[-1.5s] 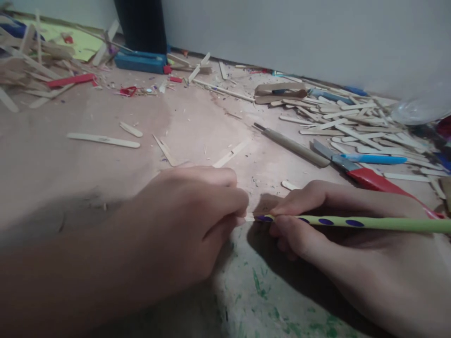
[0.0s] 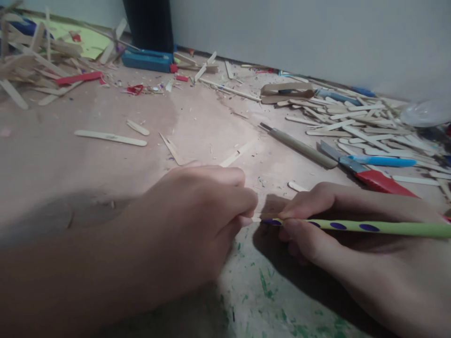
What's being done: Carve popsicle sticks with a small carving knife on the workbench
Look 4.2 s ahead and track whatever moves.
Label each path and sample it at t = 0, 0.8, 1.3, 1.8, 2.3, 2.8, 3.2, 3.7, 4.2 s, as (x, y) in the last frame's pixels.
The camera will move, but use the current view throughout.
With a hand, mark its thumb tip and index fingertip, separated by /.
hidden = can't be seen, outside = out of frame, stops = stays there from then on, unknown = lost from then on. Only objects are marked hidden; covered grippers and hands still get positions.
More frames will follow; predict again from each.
yellow-green pencil with purple spots: (363, 227) (366, 224) (361, 222) (363, 226) (360, 225) (360, 226) (357, 225) (349, 225) (350, 222)
left hand: (224, 208)/(228, 238) (258, 220)/(260, 225) (225, 207)/(226, 238) (225, 207)/(226, 239) (225, 210)/(226, 240) (224, 208)/(228, 239) (227, 211)/(229, 241) (227, 211)/(231, 239) (226, 206)/(227, 235)
right hand: (255, 222)/(276, 222) (269, 215)/(280, 239) (272, 208)/(280, 232) (270, 212)/(281, 241) (275, 211)/(281, 239) (271, 213)/(279, 240) (275, 210)/(283, 237) (275, 207)/(281, 223) (276, 207)/(284, 225)

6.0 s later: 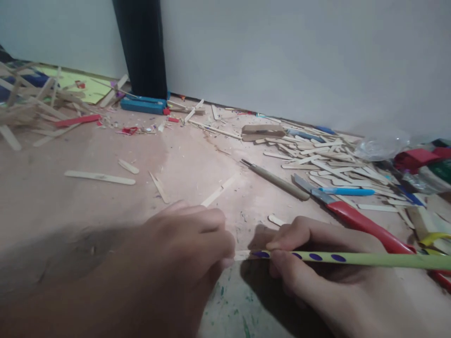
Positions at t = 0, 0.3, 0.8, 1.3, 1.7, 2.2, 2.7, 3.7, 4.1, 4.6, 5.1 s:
yellow-green pencil with purple spots: (352, 259) (344, 260) (339, 265) (333, 266) (328, 266) (329, 264) (332, 265) (327, 268) (330, 267) (327, 266) (327, 263)
left hand: (235, 251)/(232, 259) (218, 247)/(221, 273) (213, 243)/(214, 282) (215, 246)/(216, 285) (218, 247)/(217, 285) (219, 247)/(216, 285) (216, 246)/(216, 283) (215, 249)/(218, 283) (218, 249)/(218, 281) (221, 250)/(221, 281) (215, 248)/(218, 283)
right hand: (263, 234)/(273, 272) (256, 244)/(272, 277) (255, 242)/(272, 283) unknown

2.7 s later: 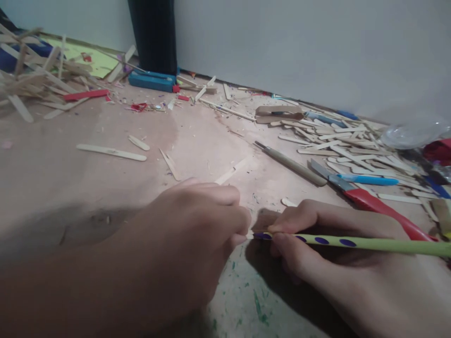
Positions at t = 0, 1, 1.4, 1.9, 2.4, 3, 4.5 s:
yellow-green pencil with purple spots: (352, 243) (346, 246) (348, 246) (346, 244) (346, 241) (352, 242) (358, 235)
left hand: (226, 224)/(225, 258) (224, 227)/(226, 258) (226, 227)/(226, 256) (230, 228)/(229, 256) (225, 226)/(226, 258) (220, 224)/(224, 258) (216, 221)/(221, 256)
right hand: (260, 230)/(266, 257) (257, 228)/(266, 252) (249, 242)/(271, 241) (257, 230)/(265, 254) (259, 237)/(269, 250) (262, 230)/(273, 253) (268, 227)/(280, 251)

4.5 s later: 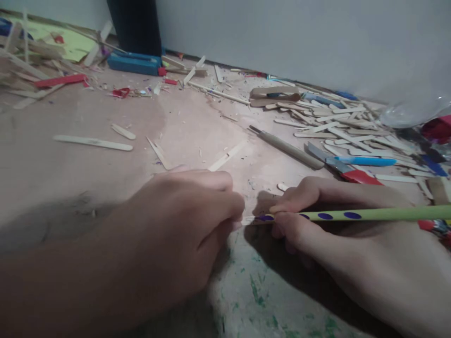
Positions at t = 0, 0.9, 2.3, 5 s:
yellow-green pencil with purple spots: (354, 215) (351, 216) (361, 213) (226, 153)
popsicle stick with a cut slot: (248, 221) (247, 221) (248, 221) (285, 178)
left hand: (209, 210)/(214, 244) (227, 217)/(232, 224) (218, 209)/(218, 242) unknown
right hand: (262, 212)/(274, 235) (260, 221)/(288, 225) (261, 211)/(285, 238) (284, 188)/(282, 171)

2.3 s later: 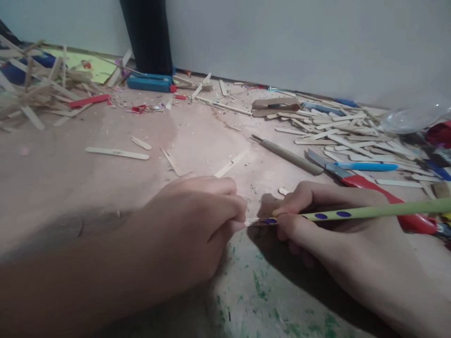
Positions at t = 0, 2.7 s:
yellow-green pencil with purple spots: (352, 213) (231, 160)
popsicle stick with a cut slot: (252, 222) (288, 182)
right hand: (263, 213)/(285, 237) (287, 192)/(285, 176)

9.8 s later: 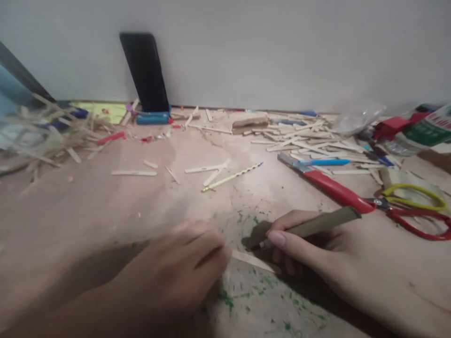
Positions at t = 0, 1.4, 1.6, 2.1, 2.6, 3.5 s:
olive-handled carving knife: (310, 227) (308, 234) (308, 236) (310, 237) (312, 238) (314, 244)
left hand: (212, 255)/(219, 277) (249, 310)/(261, 274) (251, 308)/(262, 272) (249, 312)/(261, 274) (240, 298)/(259, 279) outside/(264, 269)
right hand: (260, 225)/(265, 250) (270, 238)/(279, 243) (271, 237)/(279, 243) unknown

